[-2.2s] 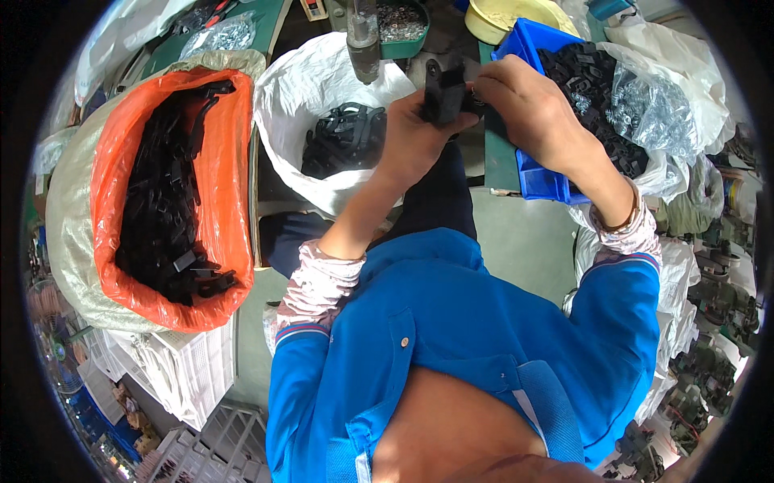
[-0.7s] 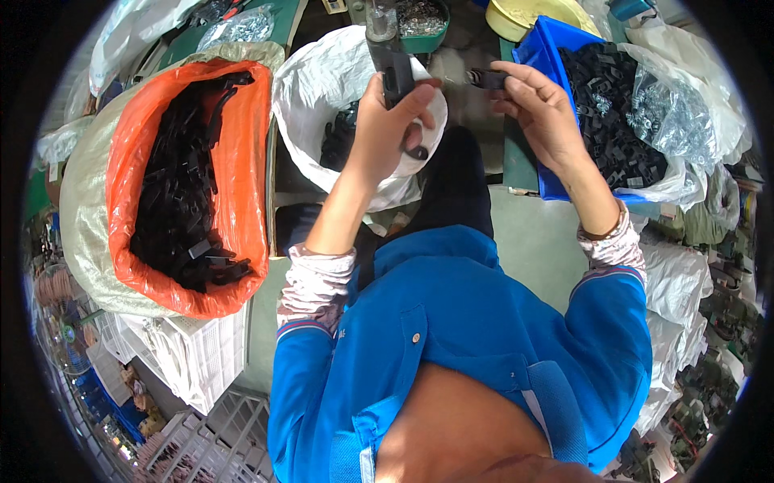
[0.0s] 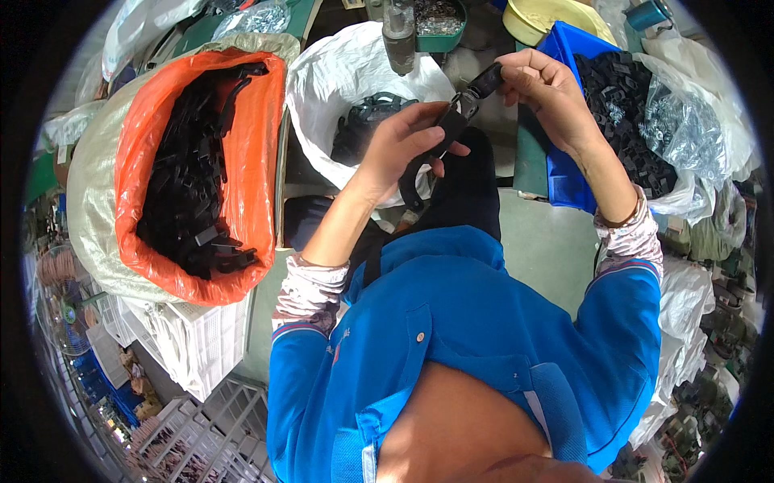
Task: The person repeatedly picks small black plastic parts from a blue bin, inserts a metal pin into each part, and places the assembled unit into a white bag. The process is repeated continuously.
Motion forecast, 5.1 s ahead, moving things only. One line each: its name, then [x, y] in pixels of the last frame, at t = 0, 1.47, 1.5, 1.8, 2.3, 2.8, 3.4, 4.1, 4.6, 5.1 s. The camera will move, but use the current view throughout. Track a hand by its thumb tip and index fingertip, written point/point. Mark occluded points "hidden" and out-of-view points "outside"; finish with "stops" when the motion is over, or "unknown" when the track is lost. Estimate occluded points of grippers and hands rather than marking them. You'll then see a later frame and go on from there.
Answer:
curved black plastic handle: [435, 142] [451, 120] [453, 120] [455, 126] [404, 126] [386, 130] [395, 79] [385, 57] outside [379, 9]
small black plastic block: [486, 81] [468, 108] [471, 107] hidden hidden hidden hidden hidden hidden hidden
short black plastic hinge piece: hidden hidden hidden hidden hidden outside [450, 40] [428, 35] outside outside
left hand: [440, 130]/[450, 107] [465, 125]/[455, 108] [463, 125]/[452, 108] [463, 132]/[450, 127] [407, 122]/[397, 124] [389, 114]/[384, 121] [410, 94]/[390, 100] [388, 74]/[371, 75] [383, 19]/[354, 21] [383, 23]/[348, 20]
right hand: [511, 73]/[498, 66] [485, 104]/[477, 100] [486, 105]/[478, 100] [503, 69]/[495, 72] [524, 22]/[527, 24] [528, 1]/outside [458, 51]/[443, 29] [428, 48]/[412, 26] outside [411, 2]/outside

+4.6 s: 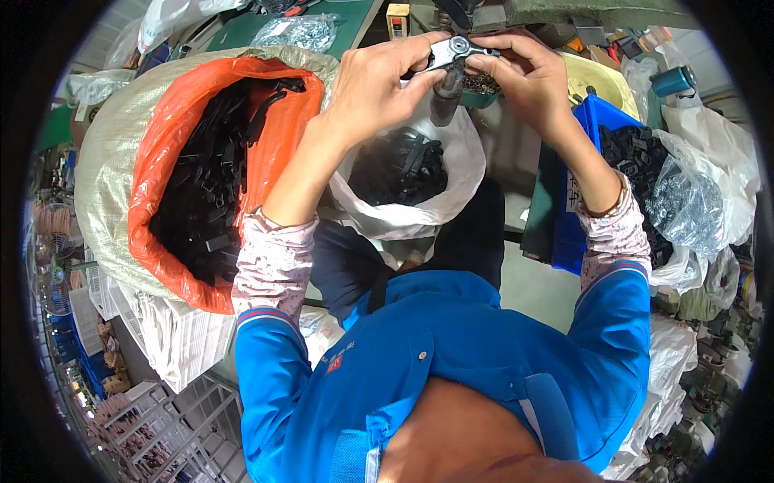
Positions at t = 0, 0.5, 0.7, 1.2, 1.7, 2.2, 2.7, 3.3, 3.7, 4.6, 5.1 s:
curved black plastic handle: [440, 54] [433, 61] [433, 61] [419, 68] [435, 60] hidden hidden hidden hidden hidden hidden
short black plastic hinge piece: [479, 51] [468, 55] [467, 54] [468, 65] [474, 43] hidden hidden hidden hidden hidden hidden
curved black plastic handle: hidden hidden hidden hidden hidden hidden [226, 186] [438, 207] [484, 209] [549, 204] [524, 220]
small black plastic block: hidden hidden hidden hidden hidden hidden hidden hidden hidden [575, 214] [551, 213]
left hand: [437, 75]/[410, 71] [434, 76]/[402, 65] [433, 78]/[404, 62] [418, 83]/[403, 68] [426, 87]/[412, 74] [226, 236]/[226, 220] [231, 191]/[219, 174] [442, 194]/[452, 170] [511, 200]/[509, 191] [571, 218]/[574, 194] [547, 209]/[545, 200]
right hand: [473, 60]/[471, 42] [464, 60]/[460, 47] [461, 59]/[457, 49] [473, 68]/[472, 49] [483, 56]/[484, 45] [488, 55]/[488, 40] [458, 50]/[455, 39] [515, 101]/[512, 92] [610, 191]/[608, 180] [579, 227]/[589, 213] [604, 208]/[602, 190]

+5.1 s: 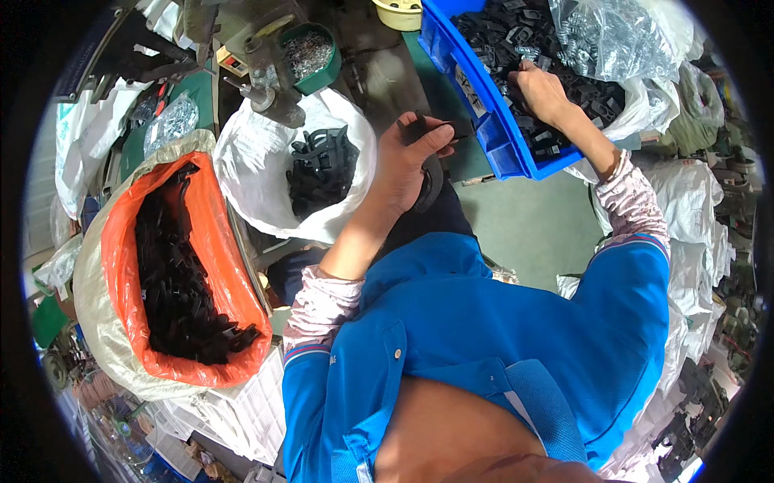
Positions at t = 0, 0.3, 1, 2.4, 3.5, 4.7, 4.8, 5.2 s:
curved black plastic handle: [426, 157] [426, 160] [372, 146] [299, 198] [322, 214] [317, 176] [320, 174] [315, 192]
small black plastic block: [450, 133] [448, 123] [396, 130] [321, 135] [313, 142] [325, 153] [332, 153] hidden
small metal spring: hidden [525, 75] hidden [310, 142] [318, 165] hidden hidden hidden
left hand: [442, 132]/[436, 124] [436, 132]/[434, 110] [403, 139]/[388, 114] [283, 164]/[291, 154] [321, 198]/[318, 168] [334, 175]/[317, 171] [340, 177]/[325, 178] [327, 187]/[319, 197]
right hand: [528, 90]/[515, 73] [533, 82]/[527, 66] [410, 115]/[396, 110] [333, 127]/[319, 118] [312, 129]/[307, 124] [339, 156]/[328, 146] [347, 155]/[333, 145] outside

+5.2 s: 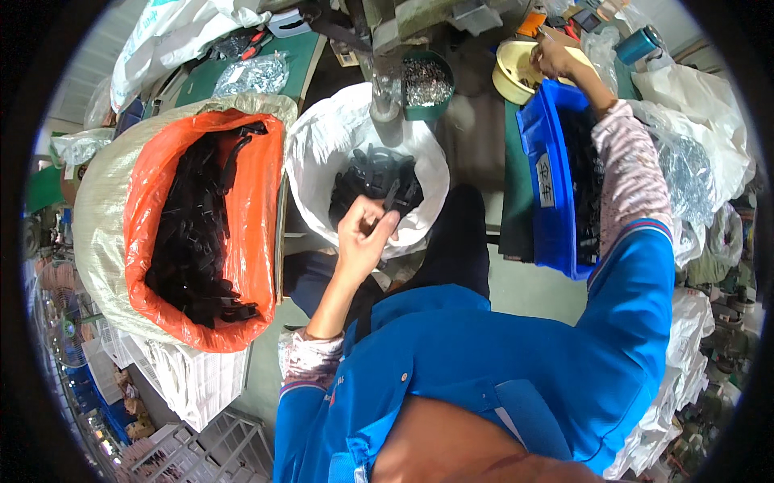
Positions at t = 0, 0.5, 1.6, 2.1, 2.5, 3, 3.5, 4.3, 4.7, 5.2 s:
curved black plastic handle: [382, 215] [358, 228] [381, 154] [368, 111] [365, 88] [368, 94] [364, 96] [350, 167] hidden hidden
short black plastic hinge piece: hidden hidden [418, 122] [403, 97] [409, 70] [406, 79] [403, 83] hidden hidden hidden
left hand: [395, 215]/[384, 221] [354, 210]/[350, 222] [390, 170]/[371, 172] [367, 131]/[358, 115] [373, 103]/[344, 101] [376, 109]/[346, 106] [366, 115]/[348, 108] [317, 187]/[290, 163] [191, 243]/[180, 233] [166, 229]/[159, 227]
right hand: [538, 65]/[532, 64] [532, 63]/[529, 62] [422, 131]/[410, 113] [400, 106]/[392, 87] [402, 82]/[400, 66] [398, 90]/[396, 77] [430, 68]/[424, 60] [434, 62]/[428, 54] [433, 59]/[430, 54] [370, 77]/[369, 68]

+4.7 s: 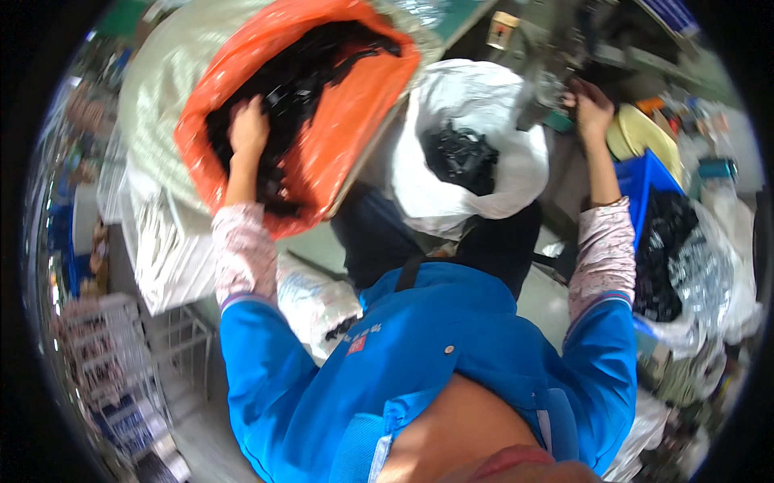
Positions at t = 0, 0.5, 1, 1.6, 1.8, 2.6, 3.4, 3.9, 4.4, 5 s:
curved black plastic handle: hidden [237, 77] [450, 143] [562, 191] [579, 221] [557, 260] [608, 206] [620, 213] [613, 243] [607, 206]
small black plastic block: hidden hidden hidden [654, 236] [644, 242] [584, 251] [620, 216] [629, 226] [622, 252] [616, 224]
left hand: [260, 116]/[254, 101] [257, 81]/[249, 75] [471, 135]/[477, 129] [584, 207]/[586, 199] [604, 222]/[605, 217] [577, 251]/[582, 239] [622, 230]/[624, 214] [633, 238]/[633, 222] [636, 247]/[632, 246] [615, 241]/[618, 218]
right hand: [574, 85]/[572, 79] [552, 67]/[551, 61] [649, 200]/[649, 194] [648, 239]/[655, 224] [643, 253]/[651, 237] [636, 241]/[639, 234] [653, 249]/[650, 240] [640, 249]/[638, 239] [650, 255]/[654, 245] [643, 238]/[646, 225]

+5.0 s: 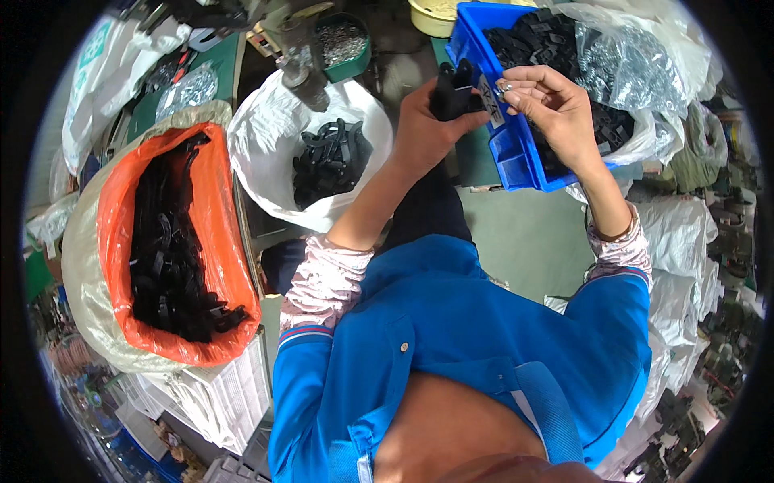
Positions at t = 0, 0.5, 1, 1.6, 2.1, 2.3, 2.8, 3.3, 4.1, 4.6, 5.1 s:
curved black plastic handle: [449, 97] [387, 106] [308, 144] [299, 151] [339, 176] [347, 178] [361, 177] [364, 170] [358, 154] [326, 178] [336, 125]
small black plastic block: [474, 103] [413, 107] [336, 129] [345, 126] [380, 96] [371, 102] [375, 106] [373, 119] hidden hidden hidden
small metal spring: [503, 87] hidden hidden hidden [369, 109] [364, 120] [370, 134] hidden hidden hidden hidden
left hand: [487, 119]/[472, 95] [424, 122]/[410, 104] [339, 131]/[315, 118] [327, 142]/[322, 136] [337, 151]/[345, 125] [351, 162]/[358, 131] [366, 168]/[372, 136] [366, 160]/[371, 133] [359, 152]/[349, 158] [326, 174]/[320, 189] [343, 134]/[327, 144]
right hand: [510, 92]/[503, 77] [432, 108]/[420, 100] [358, 137]/[350, 112] [360, 126]/[351, 112] [398, 85]/[384, 79] [389, 83]/[376, 79] [388, 92]/[378, 87] [379, 111]/[374, 105] outside [437, 17]/[430, 18] [424, 19]/[411, 9]

